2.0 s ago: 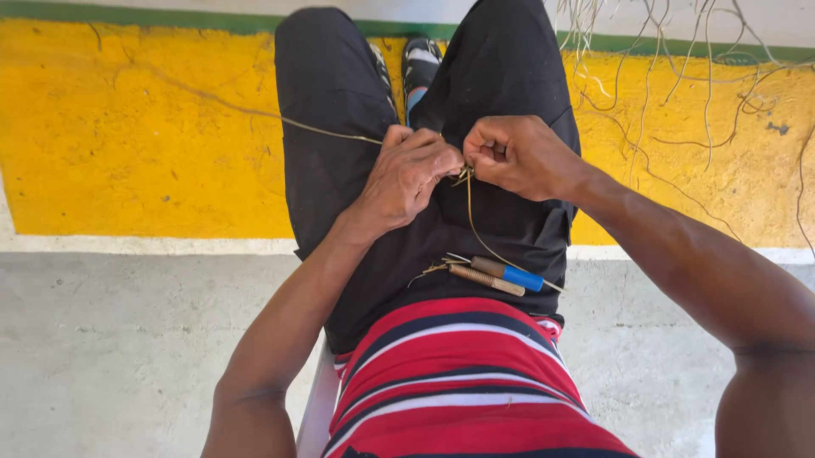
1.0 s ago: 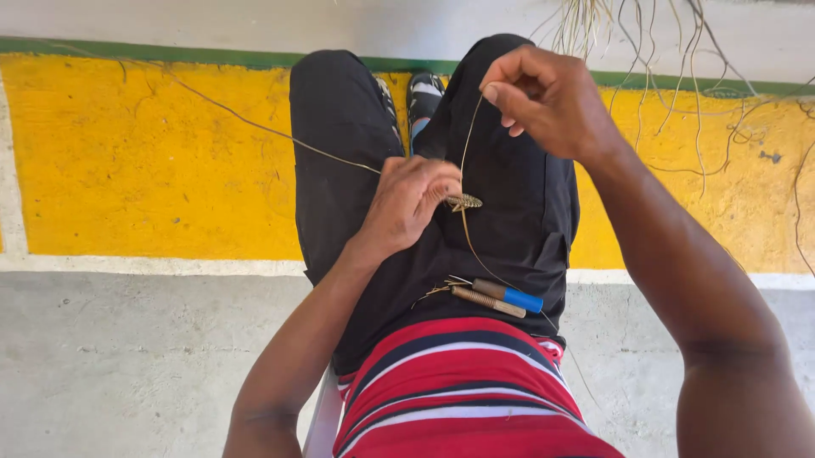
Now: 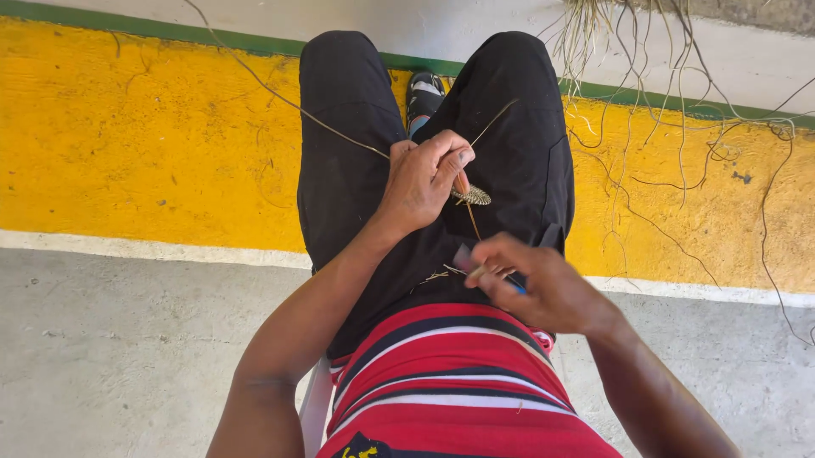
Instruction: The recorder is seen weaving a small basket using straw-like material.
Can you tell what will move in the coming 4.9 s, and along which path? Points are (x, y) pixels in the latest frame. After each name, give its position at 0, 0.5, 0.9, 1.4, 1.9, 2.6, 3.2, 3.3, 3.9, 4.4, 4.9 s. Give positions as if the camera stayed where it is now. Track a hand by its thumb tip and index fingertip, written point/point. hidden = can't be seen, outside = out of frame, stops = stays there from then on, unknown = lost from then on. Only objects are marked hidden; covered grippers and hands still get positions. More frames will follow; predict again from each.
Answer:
small round woven straw basket base: (471, 195) (469, 207) (466, 216) (471, 224) (474, 226) (489, 253) (496, 261) (498, 259) (499, 271) (477, 246) (458, 236)
small knife with wooden handle: (481, 270) (508, 152) (483, 164) (519, 165) (525, 152) (494, 168) (529, 148) (514, 164) (509, 167) (495, 191) (596, 69)
long thin straw weaving strand: (486, 129) (474, 124) (463, 164) (482, 164) (476, 125) (472, 178) (489, 163) (485, 165) (480, 186) (480, 192) (464, 175)
left hand: (470, 152)/(470, 161) (463, 159)/(467, 175) (463, 170)/(460, 191) (468, 183)/(461, 201) (459, 163)/(463, 193) (457, 185)/(456, 220) (458, 194)/(460, 228) (459, 194)/(462, 228) (458, 201)/(459, 237) (482, 199)/(473, 217) (456, 192)/(449, 212)
right hand: (486, 281)/(478, 259) (508, 154)/(497, 144) (476, 163)/(473, 152) (509, 145)/(501, 143) (538, 136)/(525, 129) (491, 169)/(485, 144) (523, 147)/(522, 113) (512, 164)/(500, 125) (500, 170)/(502, 149) (498, 188)/(483, 170) (591, 24)/(585, 33)

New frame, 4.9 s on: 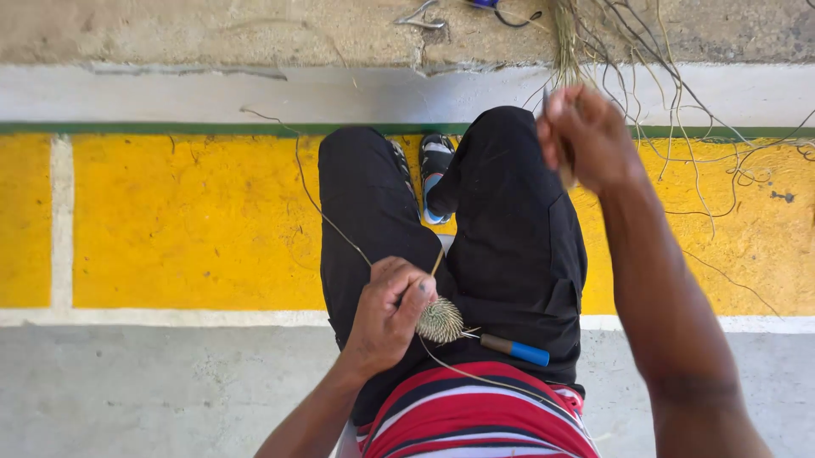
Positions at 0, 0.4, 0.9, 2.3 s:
small round woven straw basket base: (438, 319) (434, 302) (430, 269) (450, 283)
long thin straw weaving strand: (438, 261) (435, 231) (435, 200) (444, 243)
left hand: (430, 279)/(430, 295) (426, 260)/(431, 273) (425, 230)/(429, 229) (441, 277)/(444, 272)
right hand: (543, 108)/(541, 114) (457, 59)/(455, 58) (452, 251)/(449, 240) (501, 130)/(489, 144)

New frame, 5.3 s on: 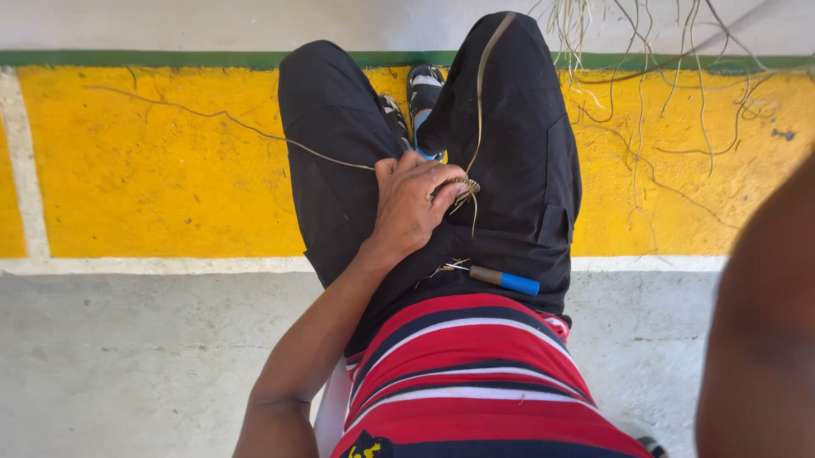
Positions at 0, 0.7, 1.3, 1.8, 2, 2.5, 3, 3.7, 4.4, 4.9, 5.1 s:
small round woven straw basket base: (460, 188) (453, 192) (456, 183) (458, 180) (462, 174) (467, 167) (463, 168) (475, 181) stops
long thin straw weaving strand: (480, 89) (485, 97) (450, 136) (470, 140) (473, 140) (503, 187) (465, 186) (484, 225) (371, 217) (380, 205) (497, 85)
left hand: (465, 188)/(465, 179) (460, 173)/(461, 176) (450, 174)/(458, 170) (468, 184)/(462, 169) (473, 178)/(467, 165) (475, 170)/(473, 154) (476, 173)/(474, 153) (461, 182)/(479, 161) (468, 183)/(469, 173) (466, 182)/(469, 175) (466, 185)/(474, 177)
right hand: (734, 17)/outside (466, 192)/(459, 193) (597, 171)/(593, 160) (488, 188)/(497, 185) (487, 188)/(496, 185) (492, 180)/(498, 177) (479, 177)/(488, 168) (503, 166)/(500, 155) (489, 85)/(480, 87) (493, 91)/(486, 96) outside

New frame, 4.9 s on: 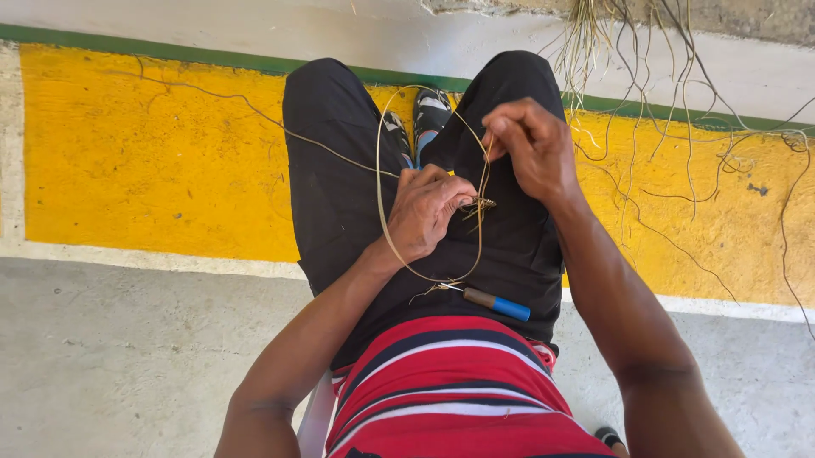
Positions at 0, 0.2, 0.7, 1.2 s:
long thin straw weaving strand: (382, 216) (504, 110) (484, 112) (481, 125)
right hand: (501, 116)/(493, 120) outside/(528, 4) (514, 77)/(525, 68) (492, 201)/(498, 200)

